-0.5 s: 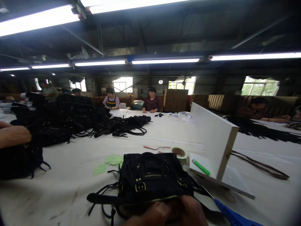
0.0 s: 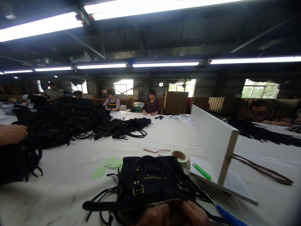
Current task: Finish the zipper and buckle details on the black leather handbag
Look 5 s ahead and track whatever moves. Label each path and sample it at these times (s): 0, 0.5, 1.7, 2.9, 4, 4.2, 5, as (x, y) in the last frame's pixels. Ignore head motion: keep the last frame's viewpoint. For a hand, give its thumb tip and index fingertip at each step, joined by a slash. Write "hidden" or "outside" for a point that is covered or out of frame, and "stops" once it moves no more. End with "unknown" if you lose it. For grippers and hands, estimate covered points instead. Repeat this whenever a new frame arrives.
left hand: (162, 213)/(167, 217) (169, 209)/(170, 212) (173, 203)/(172, 207) outside (171, 204)/(170, 209) (170, 204)/(170, 210) (172, 209)/(172, 212)

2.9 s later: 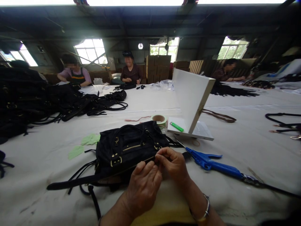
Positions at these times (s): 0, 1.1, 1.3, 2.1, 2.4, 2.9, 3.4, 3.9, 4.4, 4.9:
left hand: (155, 176)/(161, 175) (150, 157)/(149, 161) (149, 157)/(149, 162) (151, 160)/(151, 163) stops
right hand: (155, 155)/(157, 158) (156, 158)/(154, 153) (156, 157)/(155, 155) (156, 157)/(157, 155) (156, 158)/(157, 155) (156, 163)/(158, 156) (155, 164)/(157, 158) (162, 162)/(161, 159) (168, 162)/(164, 162) (166, 161)/(162, 159)

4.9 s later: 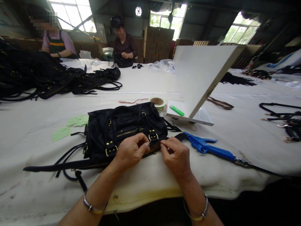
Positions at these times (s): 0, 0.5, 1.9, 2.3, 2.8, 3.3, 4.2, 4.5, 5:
left hand: (147, 143)/(147, 147) (148, 143)/(147, 147) (151, 144)/(150, 137) (146, 137)/(146, 135) (144, 131)/(145, 129) (144, 128)/(145, 128) stops
right hand: (164, 144)/(159, 142) (167, 144)/(162, 143) (164, 143)/(159, 139) (163, 143)/(161, 143) (161, 144)/(159, 143) (160, 140)/(158, 137) (158, 139)/(158, 142) stops

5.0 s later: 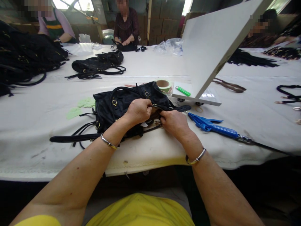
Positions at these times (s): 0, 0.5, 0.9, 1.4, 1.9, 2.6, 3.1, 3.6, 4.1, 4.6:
left hand: (149, 108)/(151, 108) (149, 108)/(151, 108) (149, 108)/(150, 108) (149, 105)/(149, 105) (150, 103)/(151, 103) (150, 101)/(150, 102) (149, 104)/(151, 104) (150, 100)/(151, 101) (150, 100)/(151, 100) (153, 99)/(153, 100)
right hand: (163, 118)/(161, 118) (163, 118)/(164, 121) (162, 117)/(162, 119) (163, 117)/(163, 116) (165, 114)/(165, 116) (164, 119)/(159, 116) (155, 122)/(152, 121) (165, 113)/(157, 110) (168, 113)/(159, 110) (160, 111)/(161, 112)

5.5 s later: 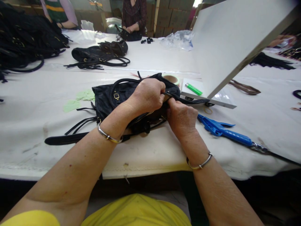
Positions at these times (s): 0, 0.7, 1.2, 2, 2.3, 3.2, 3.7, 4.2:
left hand: (162, 96)/(162, 97) (162, 97)/(161, 97) (163, 98)/(161, 98) (158, 102)/(159, 102) (158, 109)/(162, 111) (159, 119)/(160, 119) (159, 117)/(162, 115) (157, 116)/(159, 115)
right hand: (171, 105)/(170, 105) (167, 109)/(164, 109) (163, 109)/(164, 108) (162, 111)/(161, 112) (166, 112)/(164, 113) (168, 112)/(161, 111) stops

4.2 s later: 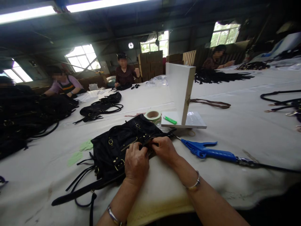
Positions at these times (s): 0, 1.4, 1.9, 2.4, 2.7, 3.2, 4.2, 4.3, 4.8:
left hand: (146, 151)/(147, 150) (145, 149)/(148, 147) (143, 150)/(147, 148) (147, 151)/(147, 150) (145, 149)/(147, 149) (139, 149)/(146, 146) (140, 147)/(143, 143) (140, 147)/(143, 143) (136, 147)/(142, 143)

